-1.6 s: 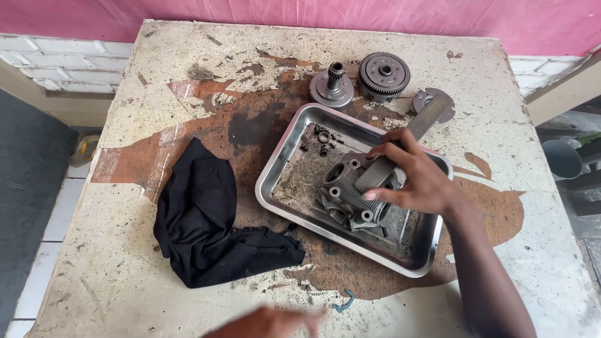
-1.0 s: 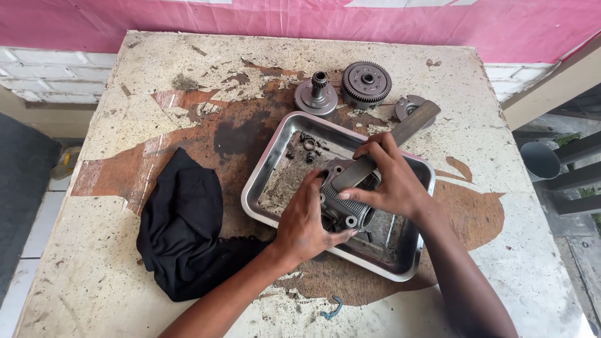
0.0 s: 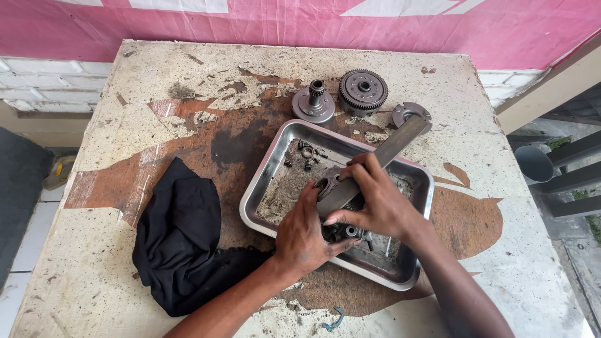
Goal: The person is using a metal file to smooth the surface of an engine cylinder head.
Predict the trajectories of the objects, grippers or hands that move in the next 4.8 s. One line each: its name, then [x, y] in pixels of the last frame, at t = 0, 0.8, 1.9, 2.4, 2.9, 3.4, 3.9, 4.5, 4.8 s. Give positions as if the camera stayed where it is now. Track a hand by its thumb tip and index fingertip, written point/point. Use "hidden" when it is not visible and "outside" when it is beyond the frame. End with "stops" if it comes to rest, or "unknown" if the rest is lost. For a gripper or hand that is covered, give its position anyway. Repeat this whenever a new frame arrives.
flat metal file: [373, 166] [385, 156] [382, 158] [365, 168] [385, 155] [386, 155] [377, 160] [391, 154] [379, 165]
right hand: [329, 221]/[342, 178] [340, 207]/[353, 168] [336, 205]/[350, 168] [324, 222]/[329, 183] [337, 199]/[340, 167] [347, 189]/[346, 168] [334, 204]/[343, 170] [350, 184]/[372, 148] [340, 183]/[356, 167]

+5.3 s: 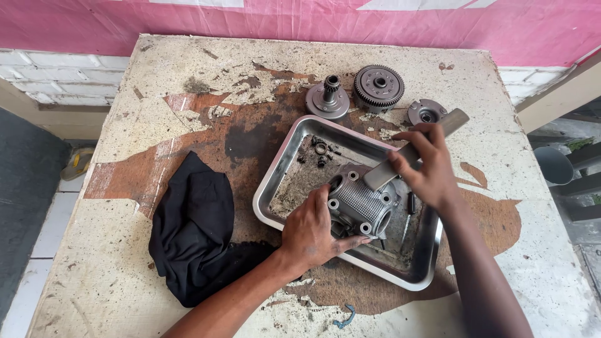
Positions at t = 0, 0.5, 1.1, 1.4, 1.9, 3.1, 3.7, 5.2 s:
flat metal file: [416, 150] [377, 180] [419, 153] [397, 172] [416, 163] [422, 174] [389, 197] [427, 180]
left hand: [364, 238]/[328, 186] [362, 236]/[328, 186] [363, 238]/[328, 186] [362, 236]/[328, 186] [363, 237]/[328, 186] [363, 237]/[329, 187] [352, 233]/[331, 186] [361, 237]/[328, 188]
right hand: [386, 159]/[393, 145] [349, 201]/[360, 172] [392, 161]/[406, 149] [365, 190]/[383, 167] [396, 163]/[400, 164] [409, 168]/[414, 162] [372, 196]/[382, 180] [395, 181]/[412, 172]

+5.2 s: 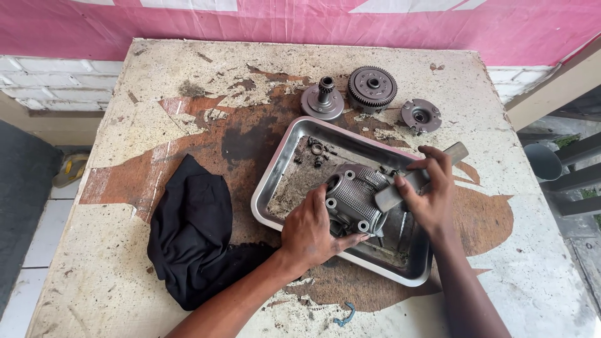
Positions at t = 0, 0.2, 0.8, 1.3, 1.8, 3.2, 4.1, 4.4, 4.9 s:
flat metal file: [422, 177] [403, 190] [414, 185] [404, 198] [419, 182] [430, 179] [436, 180] [416, 189] [414, 187]
right hand: [391, 178]/[407, 169] [365, 205]/[378, 177] [375, 200]/[398, 162] [364, 213]/[388, 190] [378, 208]/[403, 175] [390, 202]/[413, 172] [392, 200]/[416, 177] [369, 212]/[397, 183] [371, 218]/[392, 184]

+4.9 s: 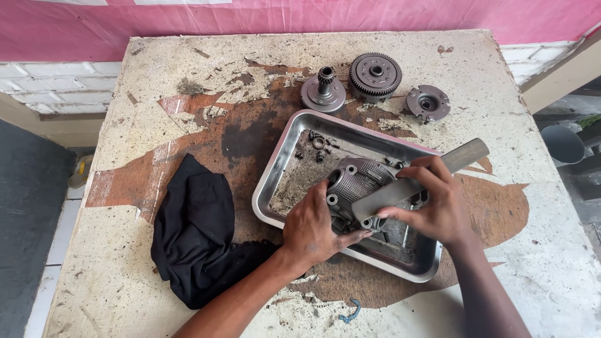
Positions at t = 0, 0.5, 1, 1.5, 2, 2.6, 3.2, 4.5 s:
flat metal file: [420, 180] [417, 176] [411, 184] [426, 172] [397, 193] [431, 173] [423, 180] [442, 170]
right hand: [374, 213]/[396, 177] [380, 205]/[390, 171] [365, 225]/[370, 185] [391, 198]/[394, 167] [365, 218]/[360, 192] [398, 178]/[420, 161] [390, 188]/[400, 172] [412, 167]/[417, 161]

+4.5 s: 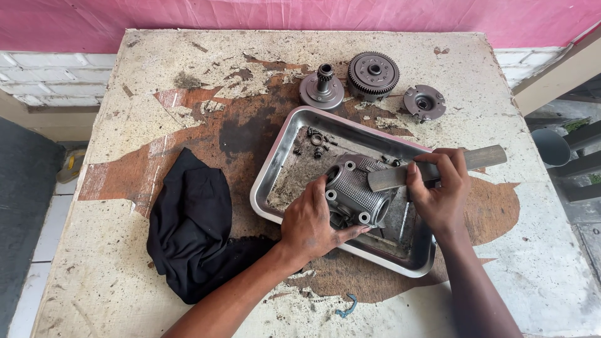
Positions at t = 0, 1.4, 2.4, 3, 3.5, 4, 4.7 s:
flat metal file: [438, 168] [412, 176] [420, 173] [402, 182] [421, 172] [414, 177] [410, 175]
right hand: [409, 164]/[414, 159] [383, 177]/[389, 166] [397, 171]/[397, 160] [378, 183]/[376, 170] [401, 169]/[394, 159] [396, 172]/[387, 163] [382, 175]/[382, 163]

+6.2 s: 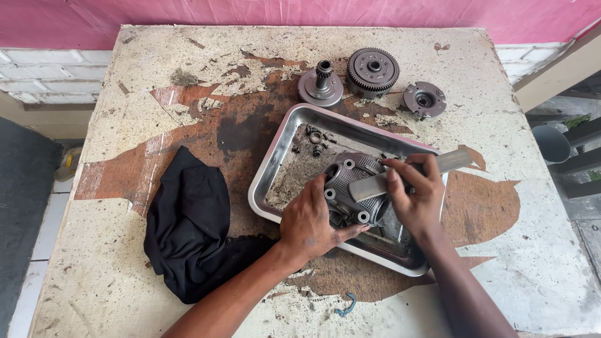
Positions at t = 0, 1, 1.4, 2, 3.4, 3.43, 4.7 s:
flat metal file: [410, 175] [399, 182] [430, 166] [411, 186] [412, 185] [411, 186] [450, 165]
right hand: [392, 170]/[387, 160] [372, 189]/[383, 173] [411, 164]/[416, 157] [379, 197]/[395, 178] [381, 183]/[397, 179] [380, 186]/[398, 180] [421, 158]/[430, 157]

